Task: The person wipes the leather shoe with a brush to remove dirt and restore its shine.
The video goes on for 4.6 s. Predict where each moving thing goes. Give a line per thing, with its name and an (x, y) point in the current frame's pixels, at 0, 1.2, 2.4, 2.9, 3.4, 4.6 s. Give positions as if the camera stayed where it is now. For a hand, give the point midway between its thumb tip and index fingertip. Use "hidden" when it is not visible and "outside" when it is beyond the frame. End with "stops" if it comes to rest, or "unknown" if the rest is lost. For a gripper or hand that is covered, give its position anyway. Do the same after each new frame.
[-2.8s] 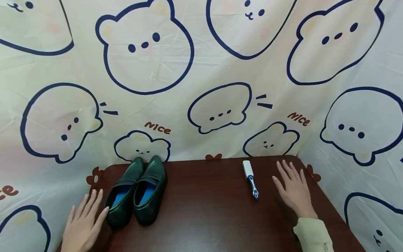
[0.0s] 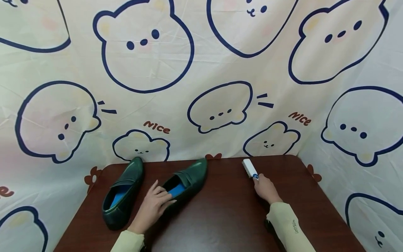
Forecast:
green leather loafer: (181, 188) (198, 188) (199, 185) stops
white and blue shoe brush: (254, 176) (253, 177) (235, 174) (222, 175) (194, 193) (199, 190)
left hand: (170, 202) (177, 197) (178, 189) stops
right hand: (252, 181) (251, 182) (232, 179) (219, 182) (193, 199) (199, 198)

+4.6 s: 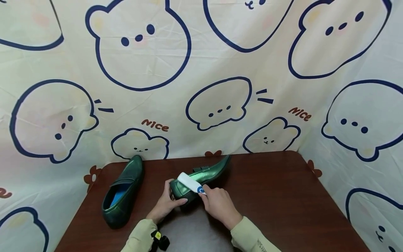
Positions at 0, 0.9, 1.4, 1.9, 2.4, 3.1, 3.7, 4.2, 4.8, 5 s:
white and blue shoe brush: (198, 188) (188, 194) (192, 191) (207, 181) (188, 194) (206, 182) (208, 181) (203, 186) (216, 179) (218, 177)
right hand: (198, 196) (189, 201) (192, 197) (206, 189) (189, 200) (205, 190) (206, 187) (203, 193) (215, 186) (217, 184)

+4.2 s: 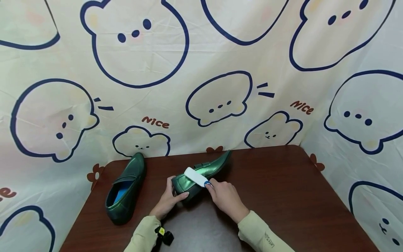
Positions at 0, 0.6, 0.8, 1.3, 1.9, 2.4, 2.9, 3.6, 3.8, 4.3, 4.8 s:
white and blue shoe brush: (205, 183) (217, 175) (220, 174) (203, 185) (218, 173) (204, 183) (223, 172) (221, 173) (219, 174) (216, 178) (233, 169)
right hand: (205, 189) (217, 182) (218, 180) (200, 186) (215, 177) (202, 185) (219, 175) (218, 175) (216, 176) (213, 180) (230, 171)

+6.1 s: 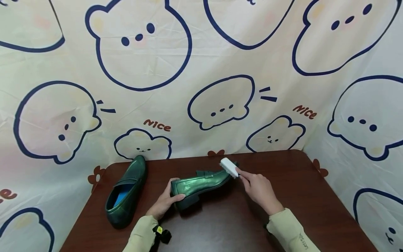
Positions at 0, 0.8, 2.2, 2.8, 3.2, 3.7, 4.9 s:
white and blue shoe brush: (237, 173) (227, 181) (234, 173) (228, 184) (240, 178) (225, 187) (231, 186)
left hand: (179, 187) (179, 186) (176, 180) (167, 179) stops
right hand: (234, 175) (225, 183) (231, 176) (227, 185) (236, 180) (223, 190) (230, 188)

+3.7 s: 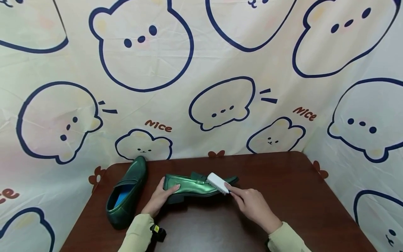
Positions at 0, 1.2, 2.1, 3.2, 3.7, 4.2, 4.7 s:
white and blue shoe brush: (225, 188) (232, 187) (242, 182) (244, 179) (240, 184) stops
right hand: (224, 190) (230, 188) (240, 183) (242, 182) (239, 185) stops

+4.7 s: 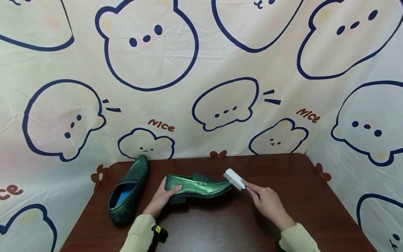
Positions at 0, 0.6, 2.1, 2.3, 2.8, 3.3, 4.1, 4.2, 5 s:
green leather loafer: (200, 188) (202, 193) (203, 181) stops
white and blue shoe brush: (242, 184) (248, 182) (243, 172) (231, 179) (233, 181) (238, 174) (243, 173) (243, 173) (222, 176)
left hand: (170, 180) (176, 185) (182, 186) stops
right hand: (241, 186) (246, 183) (238, 174) (228, 179) (230, 182) (233, 177) (238, 174) (239, 173) (219, 176)

